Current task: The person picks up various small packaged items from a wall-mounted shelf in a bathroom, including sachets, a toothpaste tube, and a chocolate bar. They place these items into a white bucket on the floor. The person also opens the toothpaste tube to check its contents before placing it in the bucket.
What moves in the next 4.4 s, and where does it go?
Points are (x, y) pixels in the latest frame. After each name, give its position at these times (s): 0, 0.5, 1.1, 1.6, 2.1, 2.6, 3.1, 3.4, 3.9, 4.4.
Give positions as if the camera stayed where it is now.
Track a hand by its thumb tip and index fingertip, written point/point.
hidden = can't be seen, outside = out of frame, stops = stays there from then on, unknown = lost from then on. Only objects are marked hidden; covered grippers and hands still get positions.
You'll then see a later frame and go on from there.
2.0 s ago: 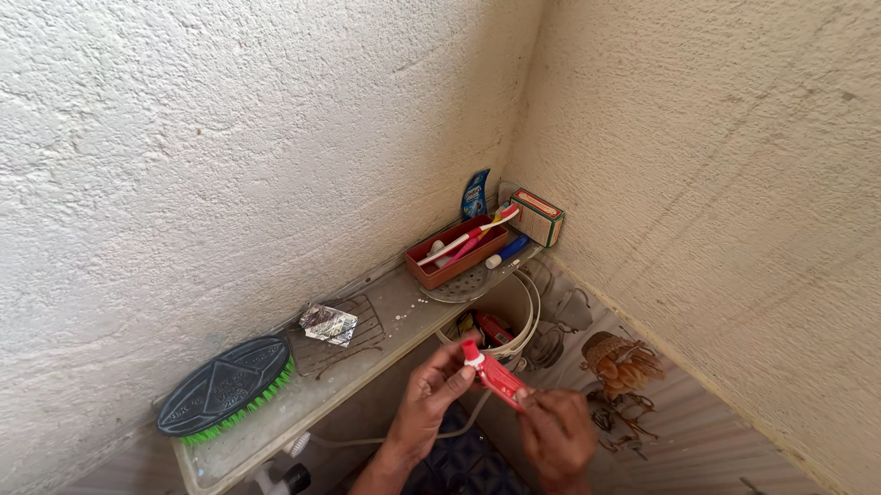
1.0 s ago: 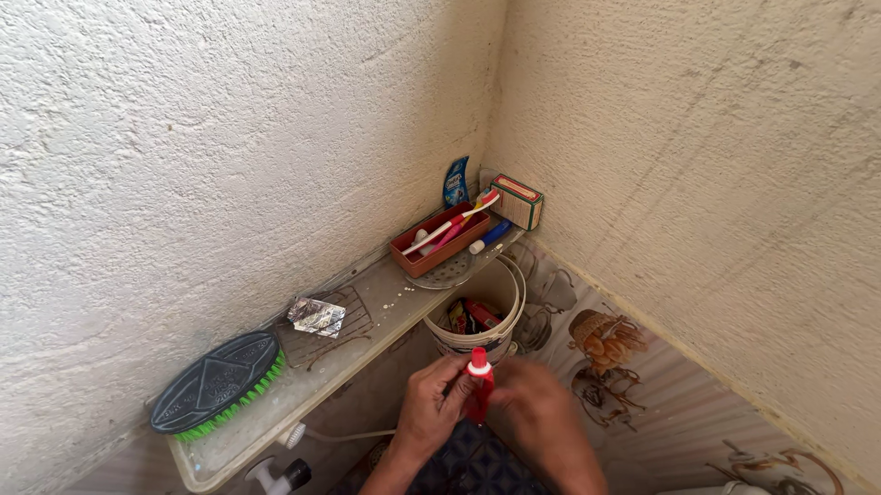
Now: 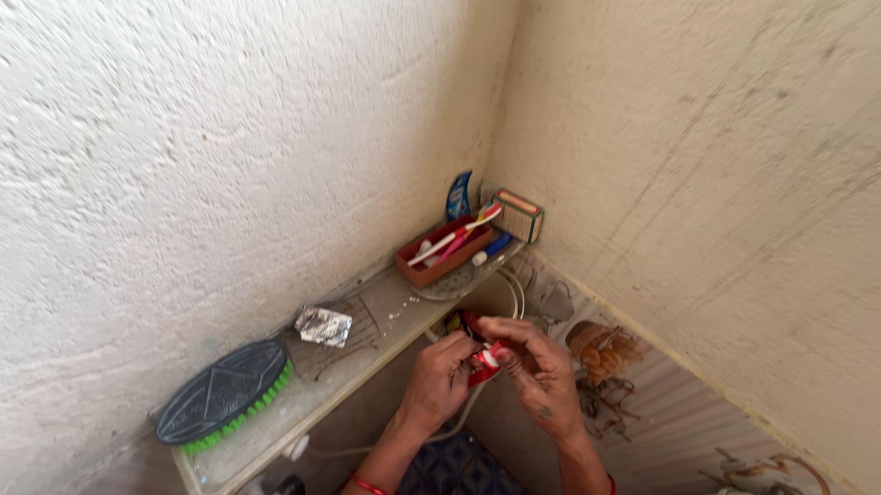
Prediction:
red toothpaste tube: (482, 367) (486, 354) (492, 363) (506, 372) (500, 383) (514, 349) (512, 366) (514, 382) (492, 396) (496, 389)
small red toothpaste cap: (498, 351) (502, 335) (528, 336) (558, 347) hidden hidden hidden hidden (539, 413) hidden
left hand: (469, 358)/(479, 351) (472, 345)/(486, 334) (479, 355)/(495, 342) (520, 381)/(527, 370) (503, 364)/(505, 367) (504, 375)/(504, 373) (501, 395)/(499, 394) (505, 389)/(491, 400) (499, 383)/(495, 373) (498, 381)/(501, 377)
right hand: (498, 350)/(491, 333) (507, 333)/(500, 317) (533, 332)/(530, 320) (573, 344)/(564, 335) (523, 378)/(505, 384) (513, 377)/(498, 385) (512, 385)/(504, 383) (526, 376)/(513, 379) (505, 397)/(505, 383) (513, 392)/(509, 384)

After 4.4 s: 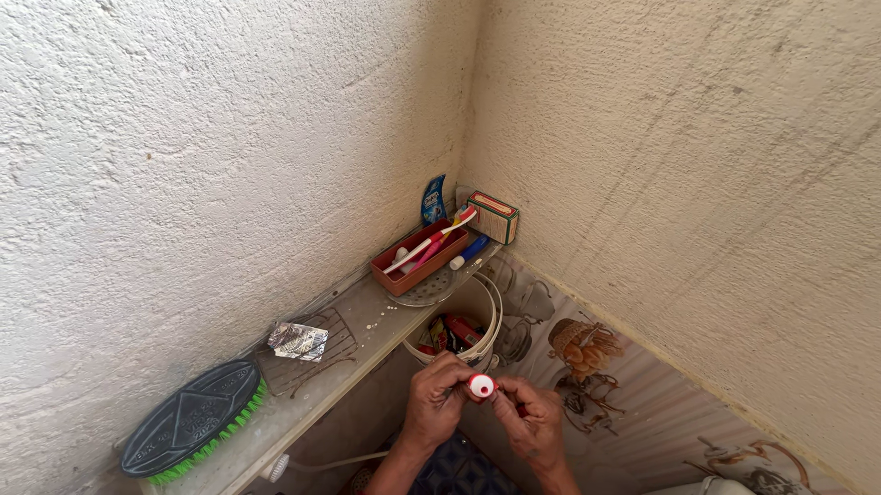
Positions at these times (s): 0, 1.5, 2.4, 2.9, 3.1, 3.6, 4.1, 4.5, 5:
red toothpaste tube: (479, 391) (477, 389) (481, 375) (481, 367) (480, 367) (480, 366) (465, 390) (462, 402) (457, 409)
small red toothpaste cap: hidden hidden hidden (521, 375) (520, 375) (520, 374) (516, 363) (504, 360) (505, 363)
left hand: (480, 383)/(482, 379) (476, 360)/(476, 370) (480, 356)/(483, 362) (473, 365)/(482, 359) (473, 363)/(482, 358) (465, 364)/(482, 360) (469, 349)/(474, 347) (475, 363)/(475, 357) (481, 377)/(474, 365)
right hand: (496, 393)/(493, 385) (488, 364)/(490, 375) (492, 359)/(493, 364) (490, 360)/(491, 360) (490, 361)/(492, 361) (490, 360)/(491, 361) (511, 364)/(504, 353) (505, 369)/(501, 348) (506, 368)/(504, 355)

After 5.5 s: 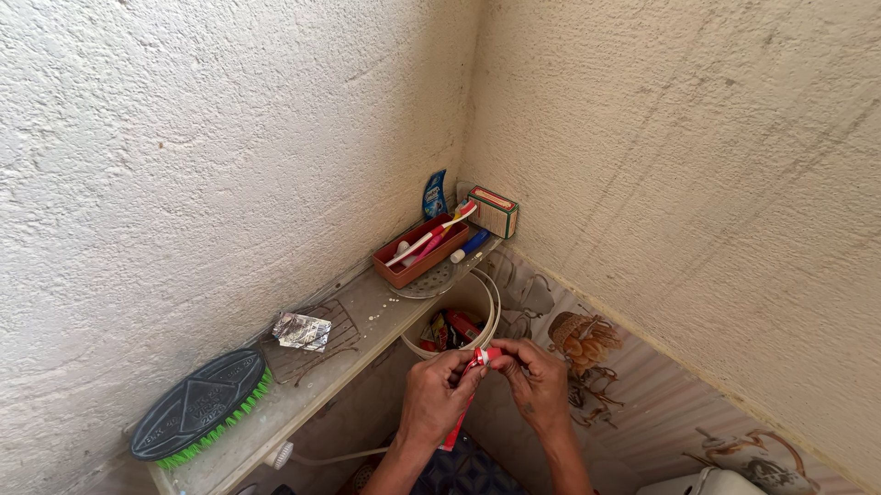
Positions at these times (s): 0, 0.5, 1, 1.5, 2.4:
red toothpaste tube: (461, 403) (457, 404) (453, 398) (453, 401) (432, 340)
left hand: (484, 370)/(478, 355) (479, 368)/(475, 356) (476, 363)/(470, 349) (481, 365)/(477, 351) (414, 327)/(412, 300)
right hand: (494, 358)/(493, 343) (491, 353)/(491, 349) (491, 351)/(491, 335) (489, 351)/(483, 340) (497, 327)/(497, 313)

